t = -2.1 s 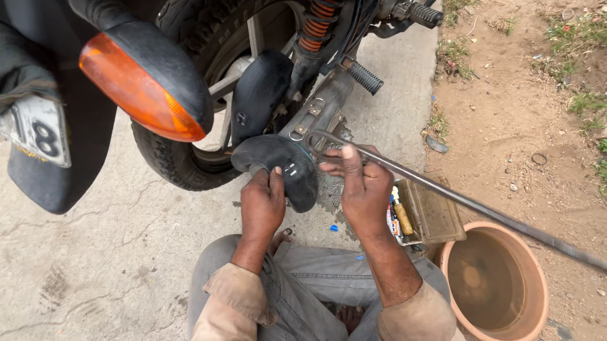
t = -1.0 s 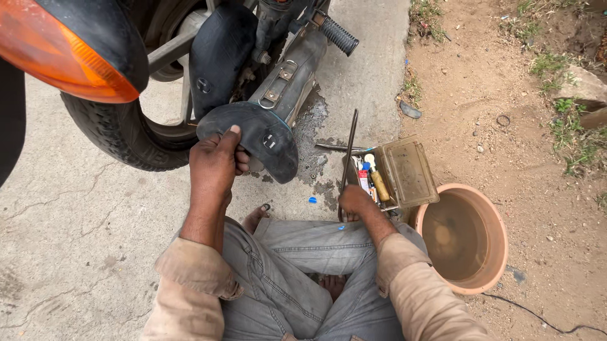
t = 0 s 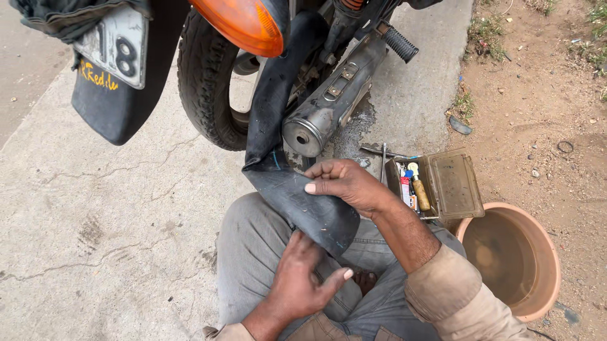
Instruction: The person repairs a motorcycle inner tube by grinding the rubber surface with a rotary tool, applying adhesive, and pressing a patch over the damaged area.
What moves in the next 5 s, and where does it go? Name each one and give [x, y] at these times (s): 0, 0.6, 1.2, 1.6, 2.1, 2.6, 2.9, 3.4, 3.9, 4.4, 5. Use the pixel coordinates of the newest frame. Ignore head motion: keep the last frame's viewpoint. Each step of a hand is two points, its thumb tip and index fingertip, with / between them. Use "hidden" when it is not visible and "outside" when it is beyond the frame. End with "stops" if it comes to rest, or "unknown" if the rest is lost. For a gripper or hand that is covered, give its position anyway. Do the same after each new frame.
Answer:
black rubber inner tube: [289, 191] [301, 187] [309, 203] [310, 176] [319, 174] [326, 178] [325, 179] [315, 179] [325, 185] [322, 185] [315, 181]
small wooden matchstick: [339, 243] [334, 289] [328, 259] [329, 200] [341, 201] [364, 195] hidden hidden hidden hidden hidden
left hand: [339, 271]/[324, 251] [323, 264]/[321, 272] [298, 227]/[312, 234] [302, 176]/[312, 175] [313, 179]/[324, 178] [316, 179]/[330, 179] [313, 178]/[328, 178] [306, 184]/[313, 188] [304, 183]/[316, 181] [305, 183]/[319, 187] [310, 187]/[315, 195]
right hand: [310, 190]/[305, 183] [302, 86]/[287, 103] [305, 173]/[313, 190] [350, 190]/[349, 181] [343, 206]/[349, 193] [370, 195]/[373, 195] [465, 214]/[464, 214] [403, 273]/[408, 280] [413, 319]/[419, 325] [420, 315]/[427, 311] [502, 336]/[514, 329]

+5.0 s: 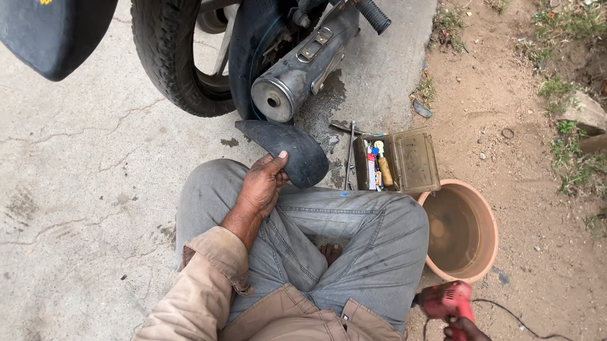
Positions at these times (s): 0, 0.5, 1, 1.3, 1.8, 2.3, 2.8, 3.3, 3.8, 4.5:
red drill with grinding stone: [446, 301] [477, 262] [363, 230] [351, 225] [354, 230] [355, 226] [354, 226] [350, 224] [350, 228] [354, 229]
left hand: [282, 152]/[286, 161] [280, 146]/[291, 155] [279, 147]/[283, 161] [283, 148]/[292, 158] [291, 151]/[296, 157] stops
right hand: [448, 298]/[458, 293] [484, 309]/[440, 286] [397, 252]/[364, 267] [388, 241]/[356, 262] [387, 241]/[358, 265] [387, 239]/[358, 262] [387, 239]/[358, 262] [382, 236]/[353, 260] [383, 239]/[354, 263] [386, 240]/[359, 265]

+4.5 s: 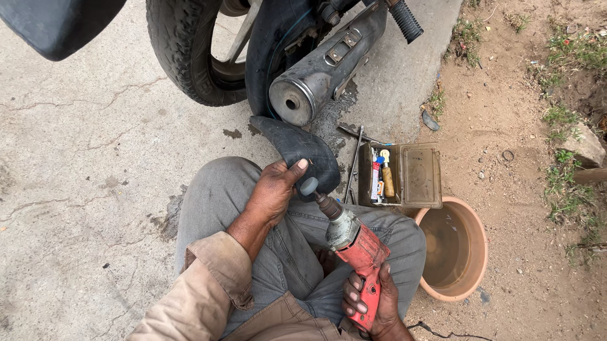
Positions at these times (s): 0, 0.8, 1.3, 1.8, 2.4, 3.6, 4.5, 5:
red drill with grinding stone: [358, 248] [362, 244] [362, 245] [366, 248] [359, 245] [361, 244] [363, 246] [371, 247]

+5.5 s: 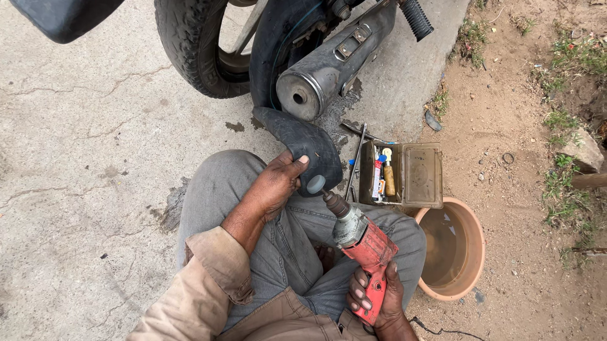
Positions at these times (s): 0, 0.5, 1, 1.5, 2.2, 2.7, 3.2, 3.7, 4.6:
left hand: [306, 157]/[314, 156] [305, 157]/[313, 154] [305, 157]/[312, 156] [307, 160]/[306, 171] [309, 162]/[308, 171] [307, 162]/[306, 168] [307, 158]/[311, 166] [297, 164]/[300, 171] [302, 168]/[305, 174]

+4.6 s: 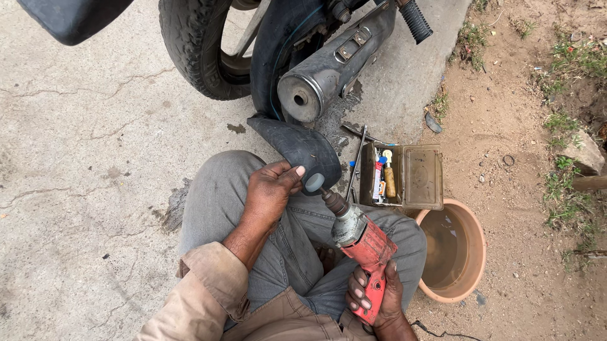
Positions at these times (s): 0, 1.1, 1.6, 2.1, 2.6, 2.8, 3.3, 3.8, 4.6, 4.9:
left hand: [302, 168]/[304, 175] [295, 162]/[295, 148] [290, 160]/[292, 148] [297, 167]/[280, 146] [300, 167]/[281, 147] [299, 163]/[301, 170] [297, 166]/[305, 170] [296, 164]/[302, 173] [291, 163]/[299, 163] [290, 162]/[296, 163]

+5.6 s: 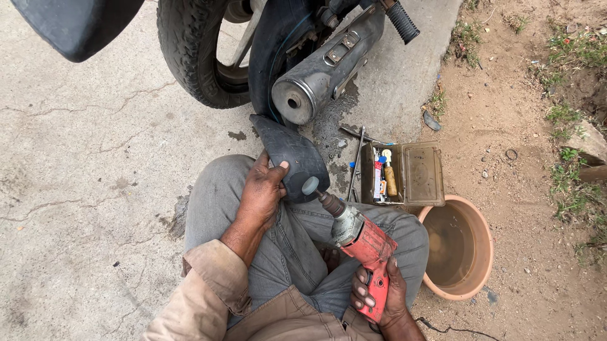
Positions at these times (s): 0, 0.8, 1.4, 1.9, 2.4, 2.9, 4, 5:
red drill with grinding stone: [366, 243] [375, 246] [375, 246] [373, 242] [360, 234] [358, 234] [354, 233] [356, 238]
left hand: [285, 164]/[275, 147] [289, 161]/[288, 160] [292, 163]/[292, 161] [271, 152]/[267, 144] [288, 159]/[287, 172] stops
right hand: [396, 259]/[365, 279] [407, 264]/[372, 281] [407, 266]/[372, 282] [404, 261]/[368, 278] [393, 250]/[362, 271] stops

